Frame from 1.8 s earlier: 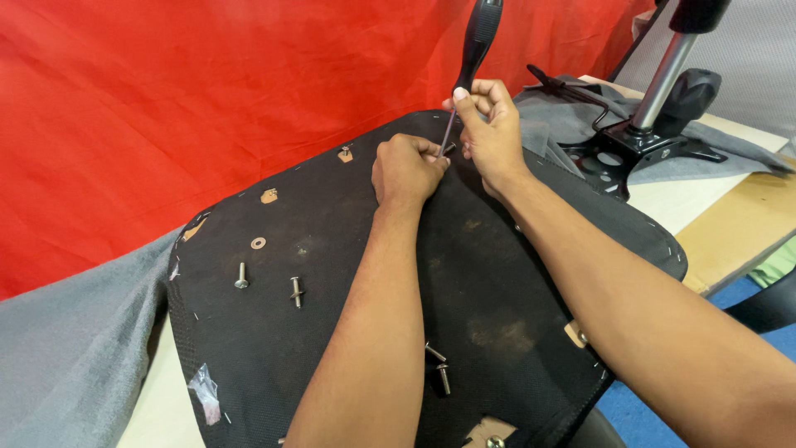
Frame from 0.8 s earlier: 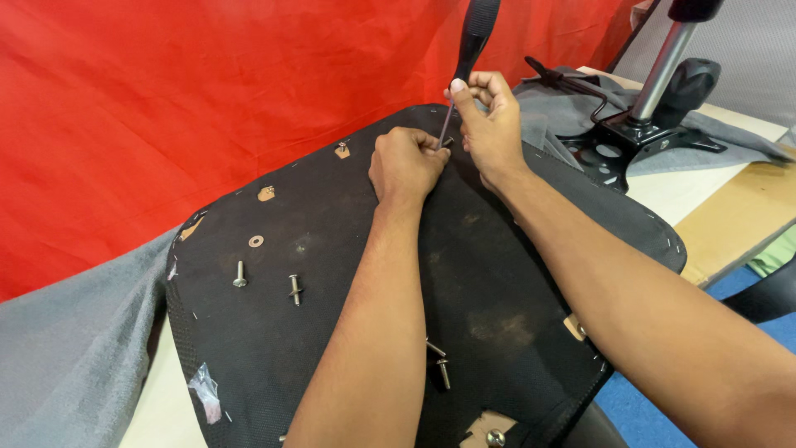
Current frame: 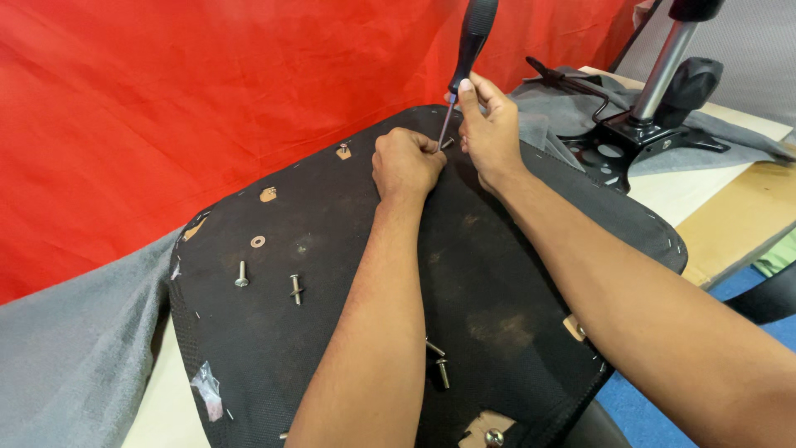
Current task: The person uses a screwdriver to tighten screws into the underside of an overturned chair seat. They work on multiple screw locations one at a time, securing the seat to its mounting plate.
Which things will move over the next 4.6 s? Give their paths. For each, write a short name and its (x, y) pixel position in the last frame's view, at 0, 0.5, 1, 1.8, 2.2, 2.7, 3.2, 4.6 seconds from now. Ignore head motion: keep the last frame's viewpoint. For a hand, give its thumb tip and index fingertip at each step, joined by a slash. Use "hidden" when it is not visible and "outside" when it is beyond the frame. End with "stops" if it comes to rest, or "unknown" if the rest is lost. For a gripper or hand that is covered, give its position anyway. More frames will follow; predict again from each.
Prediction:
right hand: (464, 82)/(452, 73) (457, 83)/(454, 82) (455, 81)/(453, 81) (459, 81)/(456, 85) (445, 84)/(464, 89) (449, 86)/(458, 84) (460, 78)/(475, 83) (456, 80)/(457, 85)

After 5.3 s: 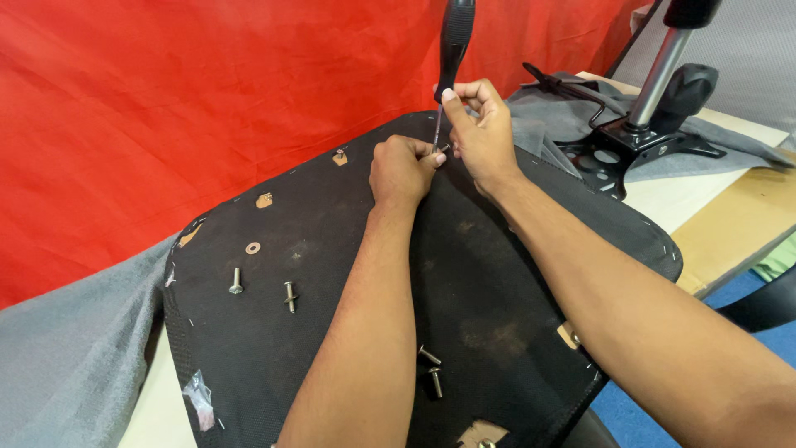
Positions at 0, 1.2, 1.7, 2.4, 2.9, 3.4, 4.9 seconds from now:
black-handled screwdriver: (448, 70) (463, 71) (461, 72) (458, 72) (466, 70) (456, 73) (452, 75)
left hand: (445, 156)/(438, 153) (431, 170)/(434, 150) (423, 167)/(426, 146) (442, 167)/(437, 153) (442, 165)/(437, 154) (441, 167)/(439, 153) (297, 279)/(271, 285)
right hand: (447, 92)/(448, 96) (462, 82)/(450, 90) (462, 82)/(445, 80) (452, 84)/(448, 90) (460, 82)/(453, 91) (450, 89)/(448, 89) (440, 90)/(442, 91)

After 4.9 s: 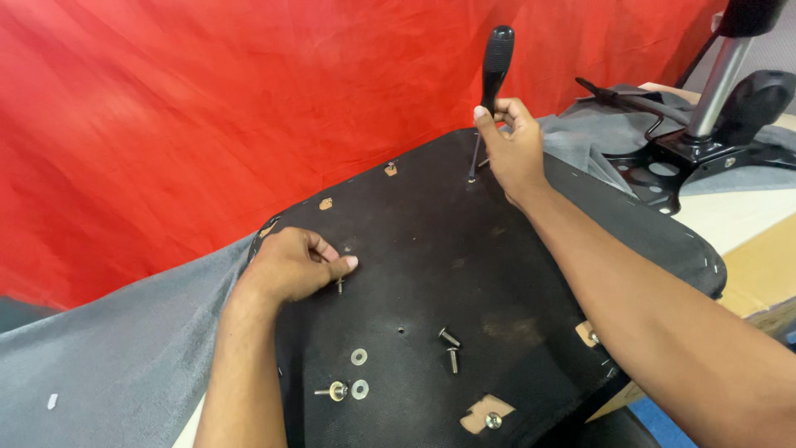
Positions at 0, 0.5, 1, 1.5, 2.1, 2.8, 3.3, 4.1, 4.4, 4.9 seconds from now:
black-handled screwdriver: (489, 97) (499, 96) (500, 97) (470, 90) (413, 182) (409, 199) (389, 245) (429, 235) (402, 240) (399, 243)
silver screw with dark washer: (340, 280) (377, 287) (397, 329) (399, 325) (411, 311) hidden hidden hidden hidden hidden
left hand: (351, 269)/(330, 273) (385, 293)/(377, 282) (392, 331)/(390, 316) (403, 336)/(397, 317) (424, 326)/(402, 296) (423, 325)/(407, 299) (412, 363)/(396, 326) (419, 355)/(421, 309) (402, 368)/(396, 308) (401, 378)/(393, 324)
right hand: (477, 111)/(481, 111) (486, 108)/(491, 113) (487, 110)/(493, 114) (459, 106)/(469, 112) (409, 200)/(402, 200) (408, 229)/(399, 214) (384, 274)/(381, 261) (417, 258)/(424, 243) (393, 266)/(396, 254) (395, 272)/(387, 253)

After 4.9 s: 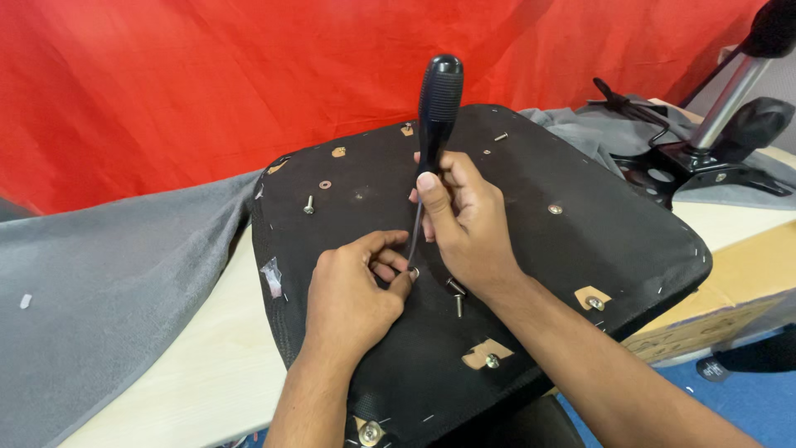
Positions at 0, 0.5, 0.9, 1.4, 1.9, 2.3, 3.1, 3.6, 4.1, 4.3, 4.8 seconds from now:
black-handled screwdriver: (430, 154) (432, 157) (420, 153) (434, 158) (412, 155) stops
left hand: (409, 279)/(407, 235) (412, 273)/(413, 250) (410, 272)/(409, 252) (414, 267)/(409, 243) (414, 271)/(406, 246) (422, 272)/(405, 257) (418, 272)/(404, 256) (420, 269)/(408, 250) (417, 273)/(408, 252) (419, 271)/(410, 251) (420, 272)/(413, 249)
right hand: (424, 178)/(416, 165) (428, 178)/(419, 166) (415, 180)/(408, 167) (410, 184)/(422, 183) (397, 190)/(398, 165) (400, 186)/(395, 180) (390, 193)/(407, 193) (398, 189)/(411, 183) (409, 183)/(397, 163) (399, 179)/(406, 174) (412, 174)/(411, 174)

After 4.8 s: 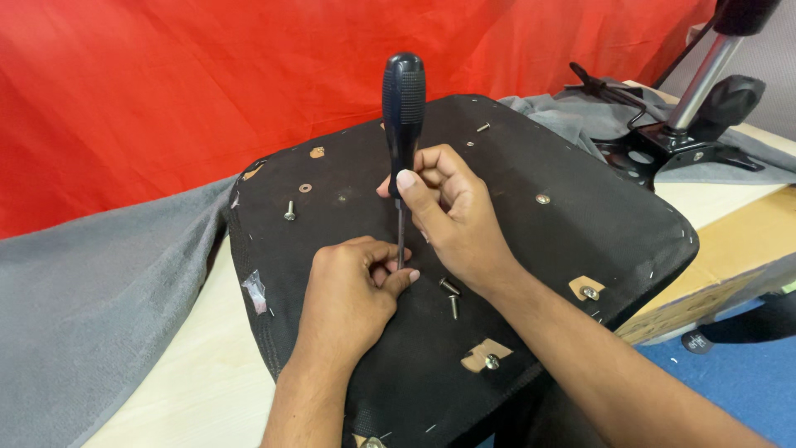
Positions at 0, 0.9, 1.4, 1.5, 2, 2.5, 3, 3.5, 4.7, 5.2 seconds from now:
left hand: (417, 278)/(408, 254) (407, 278)/(404, 255) (412, 278)/(404, 244) (411, 280)/(400, 232) (411, 278)/(400, 245) (409, 277)/(399, 243) (408, 279)/(401, 245) (410, 278)/(400, 248) (398, 285)/(400, 246) (402, 282)/(402, 261)
right hand: (405, 176)/(401, 175) (408, 182)/(386, 178) (412, 177)/(389, 176) (406, 178)/(389, 181) (413, 170)/(391, 183) (405, 178)/(409, 179) (409, 175)/(408, 152) (417, 174)/(395, 178) (405, 175)/(393, 159) (400, 189)/(393, 167)

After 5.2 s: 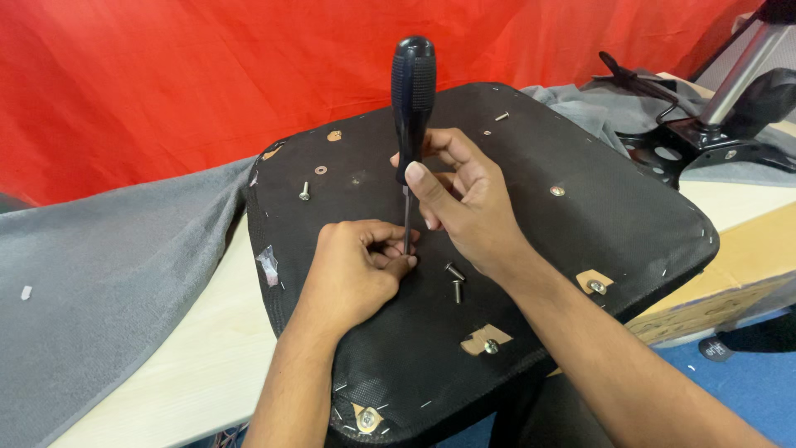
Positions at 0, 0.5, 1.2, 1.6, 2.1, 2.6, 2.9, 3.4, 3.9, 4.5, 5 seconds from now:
left hand: (411, 262)/(412, 242) (417, 265)/(413, 247) (415, 261)/(409, 243) (414, 265)/(413, 224) (410, 267)/(416, 227) (415, 262)/(414, 237) (424, 261)/(413, 237) (420, 259)/(409, 235) (417, 260)/(408, 232) (400, 262)/(413, 235) (412, 260)/(407, 243)
right hand: (411, 168)/(406, 148) (400, 184)/(402, 148) (397, 177)/(396, 156) (414, 164)/(394, 153) (407, 172)/(394, 156) (415, 169)/(406, 159) (404, 173)/(410, 154) (423, 158)/(407, 150) (413, 169)/(413, 155) (410, 168)/(405, 153) (409, 177)/(405, 155)

